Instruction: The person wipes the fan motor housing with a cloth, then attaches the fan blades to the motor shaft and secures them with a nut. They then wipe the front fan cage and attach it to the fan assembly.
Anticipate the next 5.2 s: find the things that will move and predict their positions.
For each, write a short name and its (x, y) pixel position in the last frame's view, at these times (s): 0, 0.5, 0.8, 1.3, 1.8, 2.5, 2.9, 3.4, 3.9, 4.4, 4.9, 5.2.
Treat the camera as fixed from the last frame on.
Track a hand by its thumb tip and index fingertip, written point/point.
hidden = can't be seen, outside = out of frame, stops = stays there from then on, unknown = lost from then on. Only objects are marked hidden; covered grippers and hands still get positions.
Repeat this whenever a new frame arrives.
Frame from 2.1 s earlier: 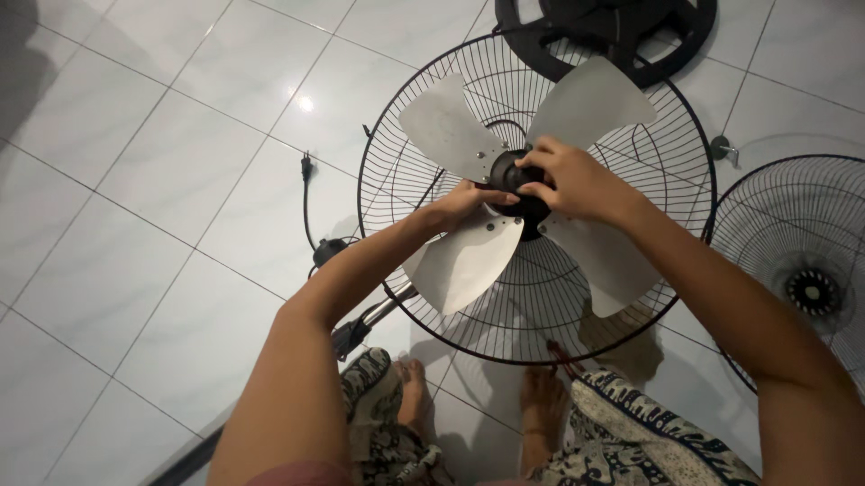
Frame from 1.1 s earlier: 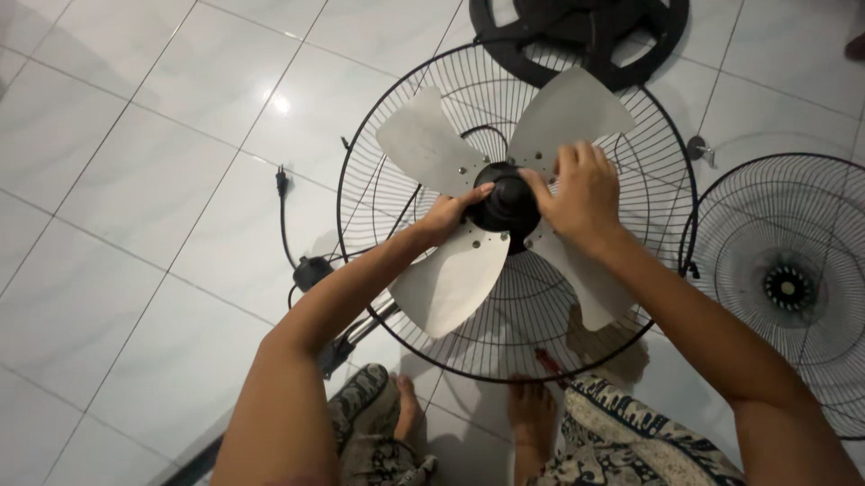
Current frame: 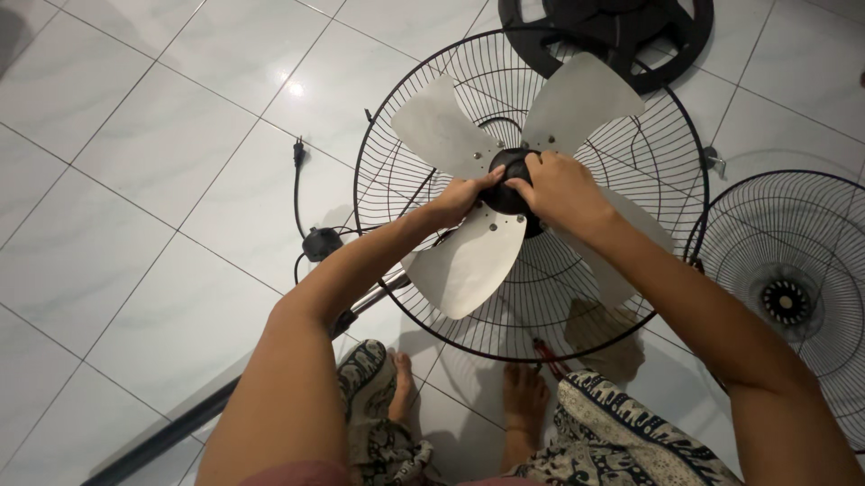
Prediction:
round black wire front fan cage: (785, 301) (785, 301) (785, 301) (785, 301) (785, 301) (785, 301) (785, 301) (785, 301) (862, 325) (779, 321) (637, 371) (601, 384)
beige cleaning cloth: (604, 340) (604, 340) (604, 340) (604, 340) (604, 340) (604, 340) (604, 340) (708, 342) (859, 375) outside (594, 452) (670, 446)
white four-blade fan propeller: (515, 185) (516, 186) (515, 186) (516, 183) (522, 180) (569, 182) stops
black blade nut: (518, 177) (515, 178) (512, 179) (511, 175) (519, 175) (569, 176) stops
left hand: (495, 173)/(505, 172) (497, 171)/(505, 177) (497, 166)/(505, 173) (498, 159)/(506, 166) (498, 166)/(496, 175) (521, 224)/(551, 218) (470, 107)/(521, 76) (590, 117)/(630, 93) outside/(852, 260) (807, 163)/(742, 166) (553, 278)/(553, 276) (505, 298)/(503, 300)
right hand: (508, 184)/(532, 168) (537, 186)/(526, 180) (527, 196)/(513, 169) (511, 186)/(526, 169) (526, 190)/(538, 169) (576, 205)/(523, 180) (660, 319)/(688, 311) (683, 333)/(729, 339) (817, 397)/(823, 368) (817, 419)/(830, 415) (583, 478)/(607, 456) (660, 444)/(655, 447)

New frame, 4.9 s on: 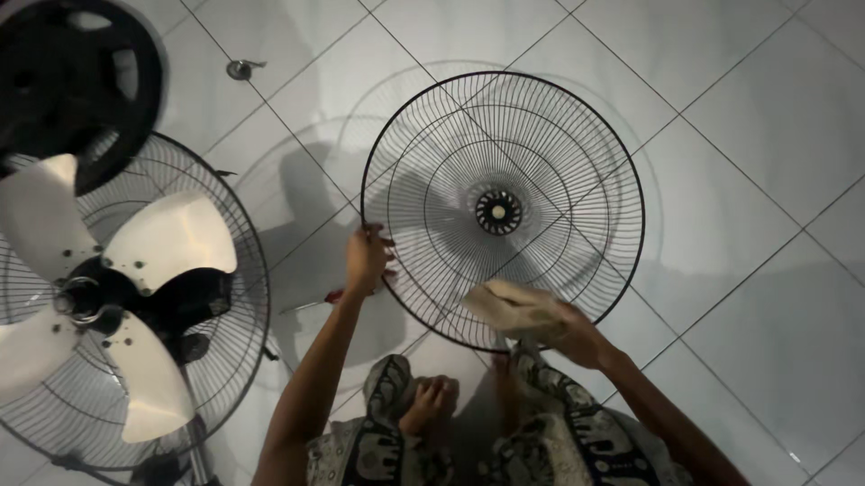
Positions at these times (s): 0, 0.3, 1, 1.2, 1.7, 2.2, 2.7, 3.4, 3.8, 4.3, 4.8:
round black wire front fan cage: (499, 212) (497, 245) (524, 286) (517, 290) (534, 244) (532, 218) (537, 226) (532, 251) (536, 275) (533, 206) (510, 192)
beige cleaning cloth: (514, 311) (548, 245) (491, 321) (479, 320) (544, 203) (481, 238) (436, 252) (463, 211) (487, 277) (438, 233) (565, 255)
left hand: (376, 232)/(379, 227) (375, 279)/(381, 279) (396, 300)/(388, 293) (390, 319)/(383, 304) (404, 260)/(397, 246) (410, 246)/(401, 234) (415, 224)/(406, 208) (396, 236)/(393, 223) (409, 240)/(407, 231) (406, 191)/(400, 176) (379, 206)/(375, 189)
right hand: (527, 335)/(529, 298) (548, 247)/(553, 248) (495, 338)/(493, 318) (490, 335)/(483, 321) (547, 213)/(538, 202) (493, 248)/(486, 238) (454, 278)/(441, 270) (483, 232)/(473, 217) (501, 260)/(490, 259) (436, 264)/(421, 256) (571, 245)/(576, 257)

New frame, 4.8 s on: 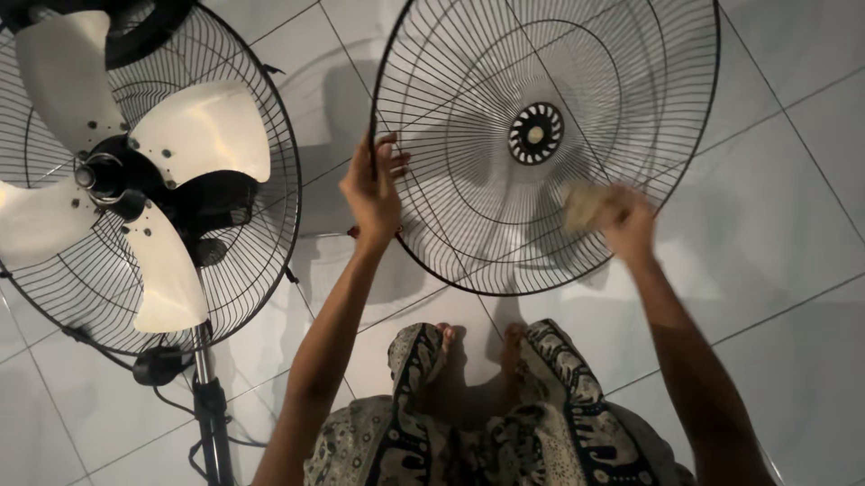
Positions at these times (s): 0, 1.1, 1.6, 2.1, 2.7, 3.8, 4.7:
round black wire front fan cage: (535, 134) (531, 126) (528, 120) (534, 113) (523, 220) (504, 79) (480, 69)
beige cleaning cloth: (589, 208) (647, 195) (497, 260) outside (537, 240) (414, 195) (445, 198)
left hand: (386, 146)/(381, 126) (366, 168)/(359, 144) (363, 162)/(357, 140) (357, 163)/(346, 137) (384, 179)/(379, 162) (358, 90)/(361, 76) (325, 111)/(315, 81)
right hand: (595, 196)/(601, 209) (651, 207)/(663, 182) (475, 262)/(477, 258) outside (532, 256)/(529, 227) (442, 233)/(431, 226) (455, 203)/(441, 213)

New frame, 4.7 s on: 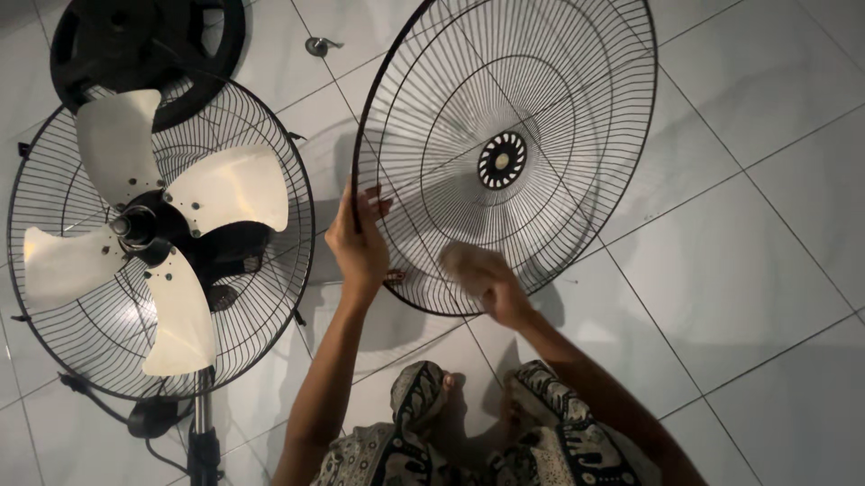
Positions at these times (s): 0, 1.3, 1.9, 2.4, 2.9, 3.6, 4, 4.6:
round black wire front fan cage: (501, 161) (515, 163) (521, 160) (525, 172) (508, 170) (544, 156) (736, 194) (590, 152)
beige cleaning cloth: (466, 267) (509, 190) (530, 170) (603, 25) (593, 148) (532, 258) (574, 270) (652, 294)
left hand: (363, 195)/(356, 170) (374, 198)/(366, 169) (374, 205)/(365, 178) (379, 216)/(372, 190) (366, 215)/(358, 190) (388, 218)/(382, 194) (525, 261)/(526, 240) (517, 227)/(546, 204)
right hand: (476, 273)/(462, 282) (488, 215)/(478, 200) (515, 199)/(507, 184) (583, 81)/(579, 69) (600, 162)/(600, 160) (518, 257)/(521, 268) (496, 239)/(474, 224) (690, 306)/(671, 287)

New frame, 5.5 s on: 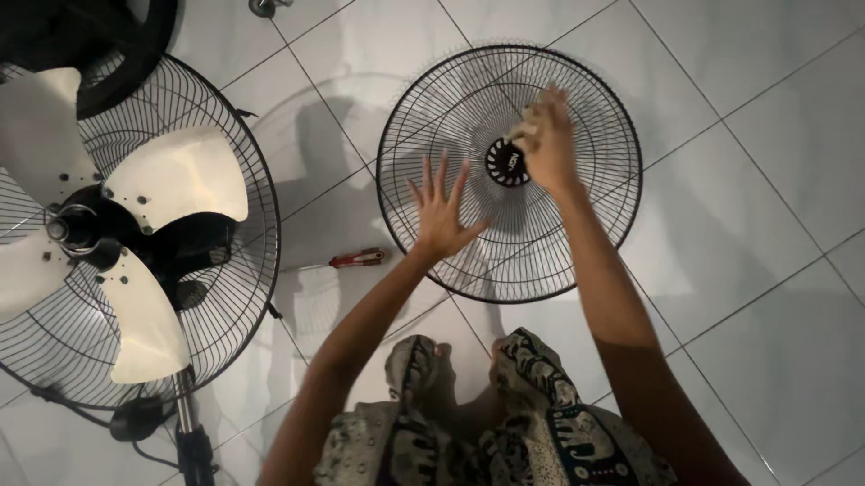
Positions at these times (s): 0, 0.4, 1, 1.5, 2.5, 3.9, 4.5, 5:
round black wire front fan cage: (510, 165) (521, 168) (522, 168) (521, 170) (525, 168) (522, 162) (524, 161) (528, 172)
beige cleaning cloth: (537, 120) (508, 237) (519, 178) (512, 156) (521, 175) (523, 217) (553, 257) (605, 287)
left hand: (490, 225)/(466, 172) (473, 197)/(462, 158) (472, 191)/(464, 156) (473, 194)/(466, 159) (474, 193)/(469, 157) (469, 183)/(456, 153) (467, 183)/(457, 151) (468, 191)/(460, 160)
right hand: (523, 140)/(519, 122) (500, 267)/(488, 248) (513, 205)/(500, 196) (515, 166)/(518, 156) (519, 178)/(527, 174) (513, 231)/(511, 209) (564, 252)/(551, 238) (583, 302)/(578, 284)

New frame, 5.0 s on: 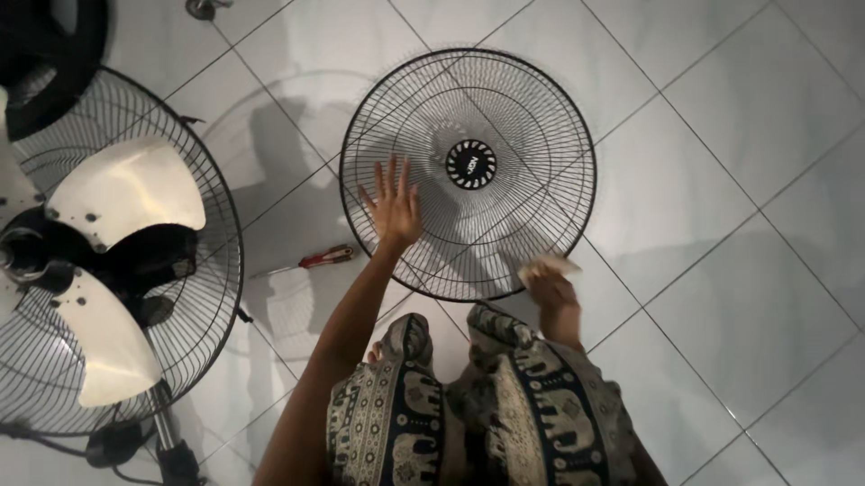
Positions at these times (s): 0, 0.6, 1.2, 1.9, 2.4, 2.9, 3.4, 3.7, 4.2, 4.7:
round black wire front fan cage: (470, 166) (451, 154) (463, 171) (470, 177) (470, 173) (476, 174) (473, 180) (478, 181) (492, 186) (498, 192)
beige cleaning cloth: (547, 269) (563, 173) (501, 163) (490, 137) (532, 69) (501, 57) (480, 147) (456, 18) (482, 152) (428, 94)
left hand: (415, 187)/(405, 158) (397, 185)/(385, 157) (469, 199)/(463, 163) (473, 203)/(466, 168) (473, 199)/(465, 162) (479, 203)/(473, 166) (476, 214)/(474, 177) (480, 217)/(476, 179) (496, 221)/(494, 187) (498, 222)/(500, 191)
right hand: (529, 285)/(523, 268) (543, 199)/(539, 179) (491, 180)/(492, 158) (492, 162)/(478, 152) (524, 78)/(514, 78) (491, 64)/(482, 71) (464, 157)/(457, 153) (448, 55)/(433, 49) (488, 164)/(472, 162) (438, 121)/(415, 113)

